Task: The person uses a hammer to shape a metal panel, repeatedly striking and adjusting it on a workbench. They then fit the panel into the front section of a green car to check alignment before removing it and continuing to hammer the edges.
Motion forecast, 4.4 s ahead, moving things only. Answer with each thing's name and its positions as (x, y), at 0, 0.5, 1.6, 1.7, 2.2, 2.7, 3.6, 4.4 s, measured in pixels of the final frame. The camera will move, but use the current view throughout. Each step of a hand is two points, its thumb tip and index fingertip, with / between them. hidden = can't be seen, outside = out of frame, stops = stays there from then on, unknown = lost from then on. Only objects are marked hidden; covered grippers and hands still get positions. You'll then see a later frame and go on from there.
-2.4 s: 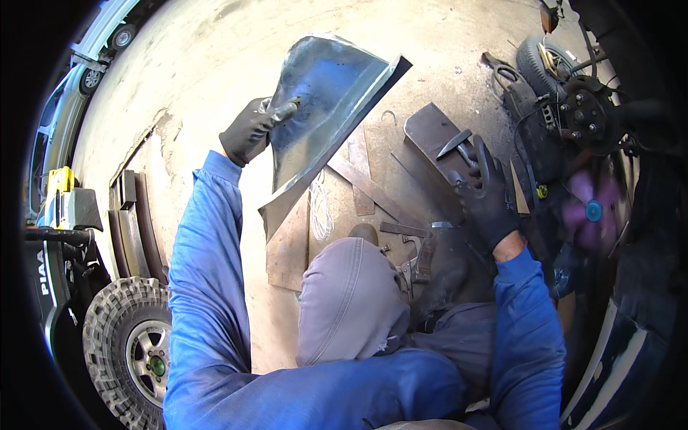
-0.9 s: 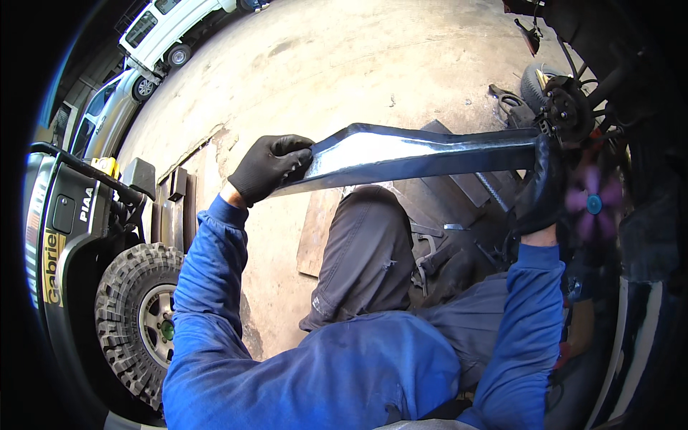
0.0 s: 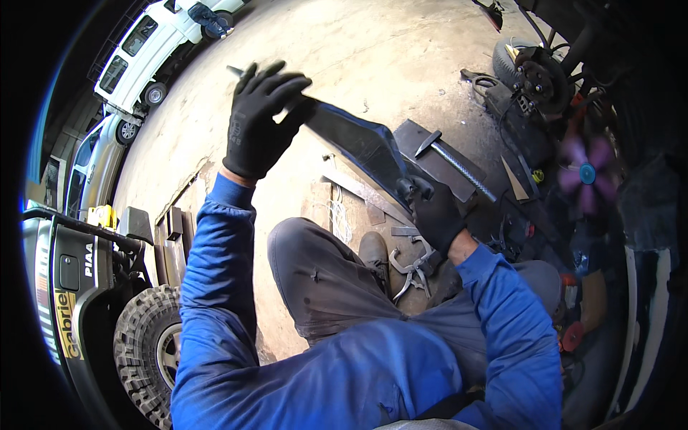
bent sheet metal panel: (355, 142) (395, 103) (367, 107) (363, 104) (372, 104) (371, 103) (358, 116) (350, 110)
left hand: (304, 104)/(307, 84) (393, 127)/(381, 109) (375, 122)/(373, 115) (370, 119)/(370, 113) (376, 114)/(376, 112) (379, 115)/(377, 110) (337, 100)/(350, 99) (310, 101)/(357, 117)
right hand: (407, 189)/(408, 183) (424, 164)/(418, 166) (470, 184)/(467, 179) (452, 209)/(452, 204) (451, 246)/(453, 243) (445, 253)/(446, 250) (430, 200)/(421, 201) (421, 224)/(417, 198)

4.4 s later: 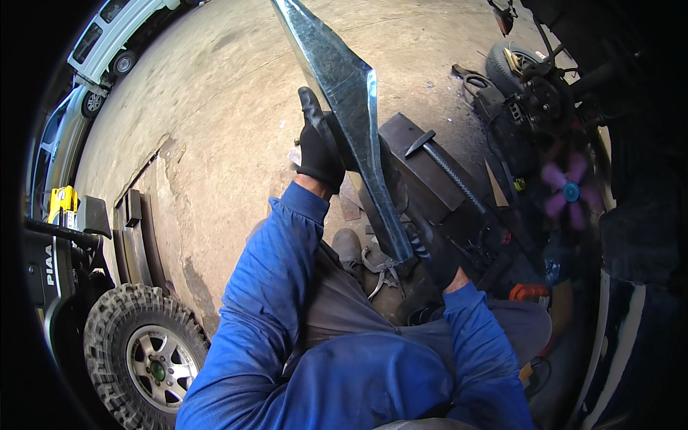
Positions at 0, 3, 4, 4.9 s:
bent sheet metal panel: (349, 107) hidden (294, 121) (294, 123)
right hand: (411, 239)/(408, 210) (532, 225)/(538, 232) (429, 337)/(432, 329) (453, 339)/(456, 336)

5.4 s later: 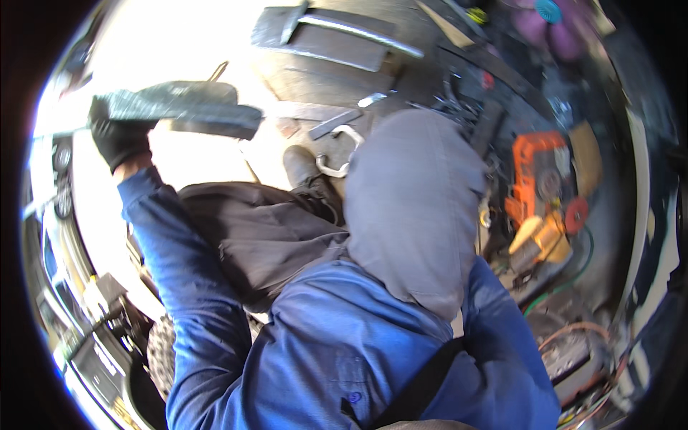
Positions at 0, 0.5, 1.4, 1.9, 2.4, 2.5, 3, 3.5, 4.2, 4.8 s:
bent sheet metal panel: (156, 110) (137, 119) (114, 163) (128, 147) (137, 141) (137, 139) (124, 84) (125, 78) (122, 78) (120, 79)
left hand: (102, 102)/(115, 87) (82, 129)/(87, 111) (87, 178)/(77, 168) (91, 160)/(80, 151) (81, 152)/(80, 137) (82, 152)/(88, 132) (124, 87)/(128, 83) (130, 79)/(131, 78) (126, 80)/(134, 76) (125, 84)/(135, 78)
right hand: (447, 220)/(452, 219) (458, 147)/(452, 147) (415, 4)/(408, 2) (441, 4)/(430, 1) (467, 29)/(461, 30) (471, 55)/(465, 49) (454, 124)/(452, 116) (463, 99)/(470, 95) (471, 61)/(470, 63) (485, 55)/(473, 60)

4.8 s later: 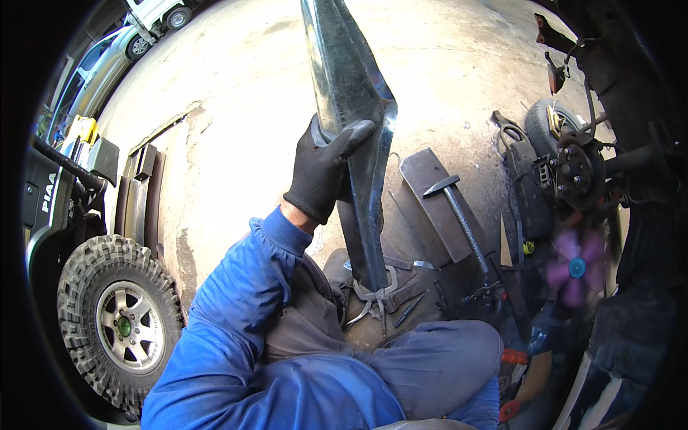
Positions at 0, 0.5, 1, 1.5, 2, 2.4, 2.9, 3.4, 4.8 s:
bent sheet metal panel: (357, 107) (369, 111) (391, 113) (396, 102) (396, 102) (375, 108) (403, 114) (397, 119) (394, 130)
blue-handled tin snips: hidden (525, 312) (562, 330) (515, 328) (582, 298) (562, 286) (517, 297) (487, 286) (454, 235)
left hand: (365, 127)/(358, 119) (380, 128)/(369, 116) (401, 122)/(392, 111) (392, 107)/(397, 105) (375, 103)/(399, 108) (347, 99)/(384, 109) (397, 120)/(393, 114) (402, 123)/(388, 117) (383, 119)/(387, 103)
right hand: (518, 286)/(507, 283) (552, 289)/(534, 279) (593, 291)/(581, 273) (494, 343)/(534, 303) (583, 330)/(592, 285) (586, 290)/(570, 245) (553, 289)/(514, 254) (535, 293)/(504, 253) (439, 255)/(473, 217)

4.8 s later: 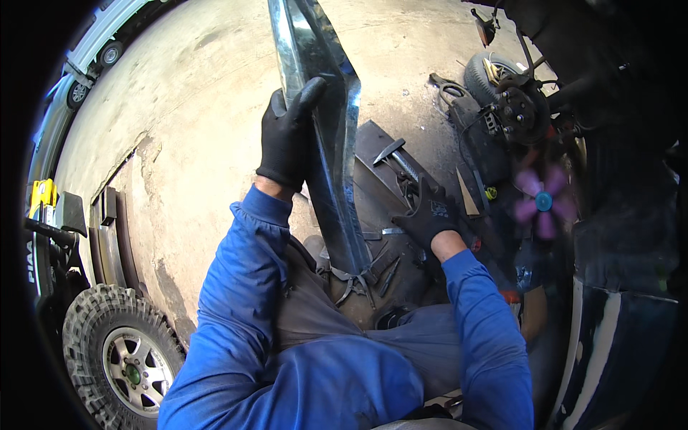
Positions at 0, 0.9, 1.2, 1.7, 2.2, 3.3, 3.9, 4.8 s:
bent sheet metal panel: (328, 107) (327, 133) (316, 139) outside hidden hidden hidden hidden
blue-handled tin snips: (411, 193) (395, 152) stops
left hand: (316, 100)/(318, 85) (320, 130)/(321, 128) (300, 123)/(306, 130) outside unknown
right hand: (402, 216)/(426, 173) (395, 185)/(409, 163) (404, 192)/(414, 171) (671, 220)/(665, 180) unknown

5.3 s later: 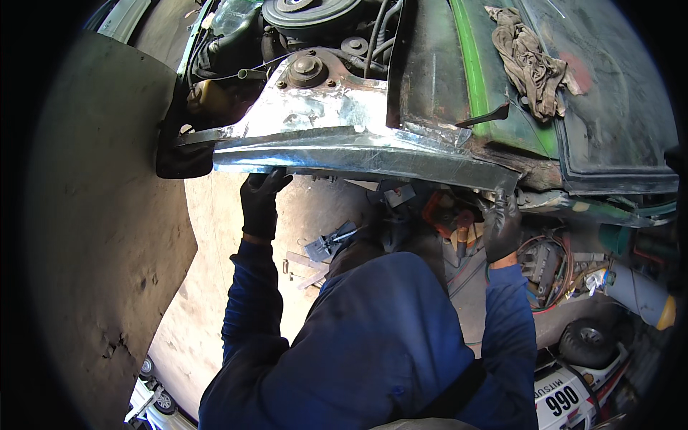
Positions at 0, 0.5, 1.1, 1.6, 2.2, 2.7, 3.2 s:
bent sheet metal panel: (365, 161) (373, 159) (376, 157) (375, 158) (380, 162) (388, 160) (391, 160)
left hand: (276, 172)/(278, 165) (261, 166)/(247, 149) (266, 167)/(255, 162) (270, 169)/(256, 156) (254, 160)/(255, 161) (257, 166)/(239, 143) (259, 165)/(239, 143)
right hand: (498, 197)/(496, 185) (498, 192)/(491, 182) (497, 190)/(489, 182) (494, 196)/(487, 190) (492, 197)/(486, 196) (492, 196)/(486, 199) (487, 196)/(484, 193)

